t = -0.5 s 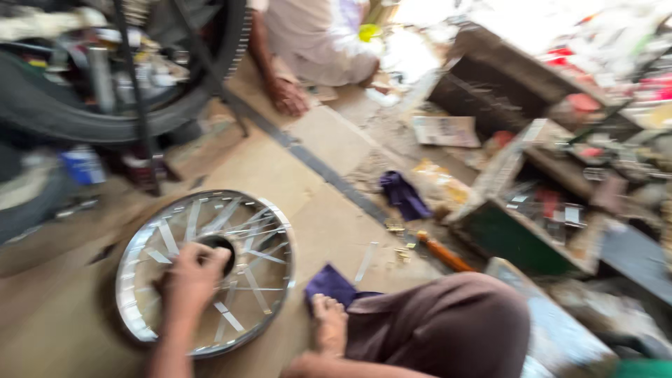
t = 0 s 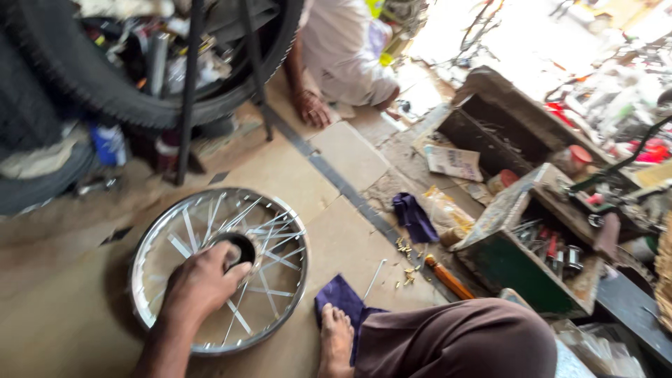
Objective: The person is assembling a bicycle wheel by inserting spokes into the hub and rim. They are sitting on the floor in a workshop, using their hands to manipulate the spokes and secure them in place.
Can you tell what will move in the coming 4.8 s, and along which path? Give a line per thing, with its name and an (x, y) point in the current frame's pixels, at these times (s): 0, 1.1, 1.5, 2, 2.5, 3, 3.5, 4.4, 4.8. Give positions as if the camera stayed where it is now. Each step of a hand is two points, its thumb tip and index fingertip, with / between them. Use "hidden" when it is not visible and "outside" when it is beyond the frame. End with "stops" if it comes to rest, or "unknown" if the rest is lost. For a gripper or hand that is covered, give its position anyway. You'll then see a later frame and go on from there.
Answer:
thin steel spoke: hidden hidden (215, 303) (216, 310) (235, 327) stops
left hand: (242, 268)/(229, 258) (202, 294)/(187, 290) (196, 314)/(196, 296) (203, 310)/(192, 298) (226, 331)/(219, 327) (230, 331)/(222, 327) (236, 331)/(224, 331) (242, 322)/(233, 326) (246, 326)/(245, 333)
right hand: (279, 373)/(276, 358) outside outside outside (262, 331)/(269, 336) (275, 251)/(265, 256) (281, 276)/(275, 284) (278, 292)/(281, 293) (284, 283)/(292, 273)

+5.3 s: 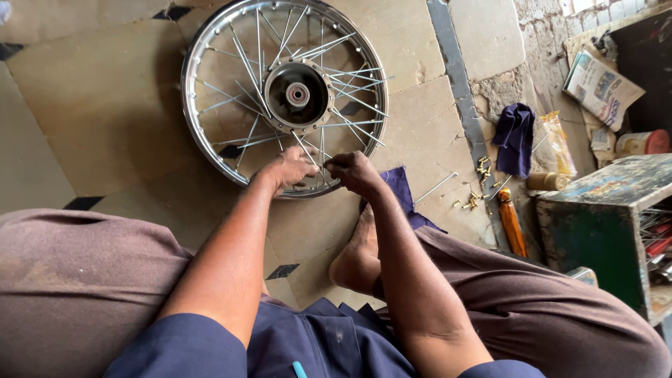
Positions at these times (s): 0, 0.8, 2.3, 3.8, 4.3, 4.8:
thin steel spoke: (311, 159) (315, 154) (292, 172) (285, 165) (290, 166) (322, 160)
left hand: (319, 170)/(319, 153) (319, 176)/(319, 162) (258, 122)/(255, 107) (304, 170)/(302, 169) (302, 166)/(302, 169) (313, 167)/(293, 164)
right hand: (329, 166)/(328, 164) (329, 157)/(331, 162) (365, 153)/(365, 147) (316, 157)/(312, 151) (347, 148)/(361, 121) (330, 151)/(326, 159)

